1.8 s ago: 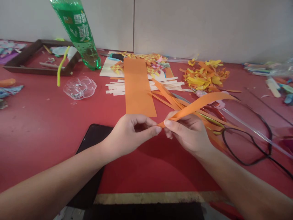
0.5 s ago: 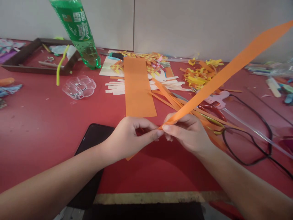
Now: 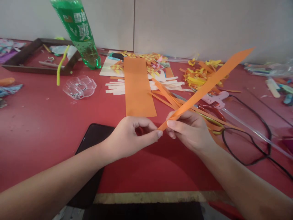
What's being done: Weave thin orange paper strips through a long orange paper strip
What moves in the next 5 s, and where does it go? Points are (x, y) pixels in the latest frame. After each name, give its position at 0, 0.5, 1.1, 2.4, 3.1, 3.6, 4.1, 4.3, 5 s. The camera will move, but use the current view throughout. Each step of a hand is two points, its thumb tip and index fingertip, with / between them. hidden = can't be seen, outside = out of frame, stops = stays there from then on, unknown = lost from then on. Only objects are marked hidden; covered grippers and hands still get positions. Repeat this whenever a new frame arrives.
thin orange paper strip: (192, 101) (192, 105) (187, 107) (179, 116) (173, 118) (165, 123) (162, 125) (162, 127) (161, 129)
left hand: (162, 133)/(157, 141) (161, 130)/(158, 139) (161, 129)/(156, 138) (161, 136)/(152, 145) (160, 132)/(155, 142) (160, 134)/(154, 143) (161, 131)/(156, 141) (161, 133)/(157, 143) (161, 134)/(155, 144)
right hand: (166, 122)/(170, 126) (161, 126)/(162, 129) (163, 124)/(162, 127) (163, 128)/(168, 131) (164, 125)/(167, 128) (164, 123)/(165, 127) (161, 127)/(162, 129) (163, 122)/(163, 126) (163, 123)/(167, 127)

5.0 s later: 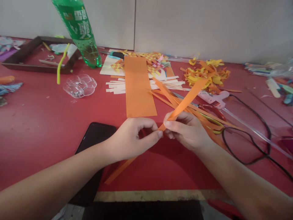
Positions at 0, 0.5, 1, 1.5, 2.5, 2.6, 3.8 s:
thin orange paper strip: (161, 128) (158, 129) (157, 131) (149, 160) (139, 163) (139, 163) (136, 167)
left hand: (162, 133)/(156, 143) (162, 131)/(157, 140) (161, 131)/(154, 141) (169, 142)/(160, 150) (162, 133)/(153, 140) stops
right hand: (164, 122)/(167, 126) (161, 125)/(164, 128) (164, 121)/(165, 124) (165, 121)/(170, 126) (162, 122)/(168, 127) (162, 122)/(169, 127) (170, 111)/(179, 120)

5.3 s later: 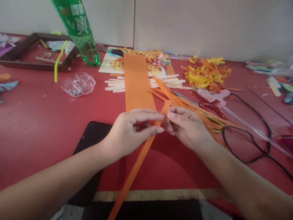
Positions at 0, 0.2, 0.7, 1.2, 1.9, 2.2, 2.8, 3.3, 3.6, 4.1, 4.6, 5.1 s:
thin orange paper strip: (139, 161) (142, 159) (145, 168) (148, 166) (146, 150) (168, 146) (175, 158) (181, 164) (181, 163) (181, 163) (178, 168) (177, 168)
left hand: (164, 129)/(166, 119) (164, 129)/(164, 114) (165, 141)/(171, 112) (167, 146)/(171, 110) (161, 116)/(148, 93) (156, 108)/(150, 110) (165, 127)/(154, 124) (165, 130)/(157, 128) (165, 130)/(156, 127) (166, 129)/(159, 124) (161, 125)/(158, 128) (161, 128)/(160, 131)
right hand: (166, 113)/(168, 119) (160, 123)/(162, 126) (163, 120)/(169, 123) (174, 106)/(177, 110) (149, 136)/(155, 143) (159, 128)/(166, 137) (160, 121)/(162, 123) (160, 122)/(162, 123) (159, 122)/(159, 125) (159, 122)/(162, 126) (160, 123)/(162, 126) (161, 125)/(164, 128)

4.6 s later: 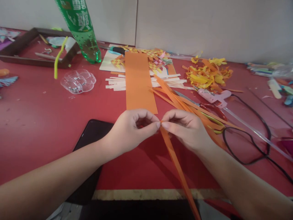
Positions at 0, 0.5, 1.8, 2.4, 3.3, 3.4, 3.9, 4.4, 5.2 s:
thin orange paper strip: (178, 167) (178, 168) (177, 162) (172, 146) (166, 136) (166, 136) (158, 124) (128, 96) (165, 132)
left hand: (162, 124)/(159, 127) (162, 127)/(161, 130) (158, 112)/(152, 118) (152, 101)/(145, 101) (160, 112)/(152, 117) (165, 126)/(155, 128) (155, 106)/(151, 111) (119, 83)/(119, 91) (144, 100)/(140, 105)
right hand: (161, 123)/(163, 126) (162, 124)/(165, 127) (161, 125)/(165, 127) (161, 125)/(164, 127) (161, 124)/(165, 126) (161, 125)/(164, 126) (161, 126)/(165, 128) (164, 127)/(168, 128) (185, 99)/(185, 109)

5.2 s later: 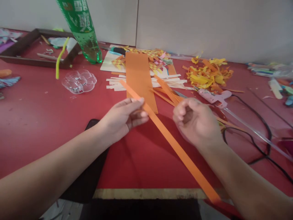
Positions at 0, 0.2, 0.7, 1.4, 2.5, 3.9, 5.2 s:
thin orange paper strip: (165, 132) (162, 139) (178, 143) (176, 159) (174, 171) (187, 164) (185, 165)
left hand: (144, 99)/(140, 104) (161, 121)/(153, 122) (150, 102)/(144, 105) (159, 116)/(152, 114) (162, 127)/(162, 129) (163, 122)/(159, 123) (167, 127)/(162, 126)
right hand: (185, 99)/(185, 109) (159, 121)/(160, 126) (167, 130)/(178, 136) (160, 121)/(162, 120) (164, 125)/(167, 129) (163, 120)/(164, 123) (164, 123)/(167, 127)

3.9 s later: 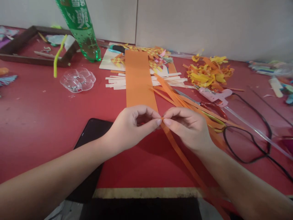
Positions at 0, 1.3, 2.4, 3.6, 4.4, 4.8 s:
thin orange paper strip: (188, 164) (186, 165) (171, 138) (156, 118) (124, 92) (164, 150)
left hand: (164, 121)/(159, 122) (167, 126)/(163, 125) (143, 91)/(138, 96) (169, 122)/(159, 121) (121, 83)/(120, 91) (173, 145)/(157, 146)
right hand: (163, 119)/(165, 122) (165, 123)/(167, 126) (163, 121)/(166, 124) (163, 122)/(165, 125) (170, 120)/(174, 122) (162, 114)/(162, 120)

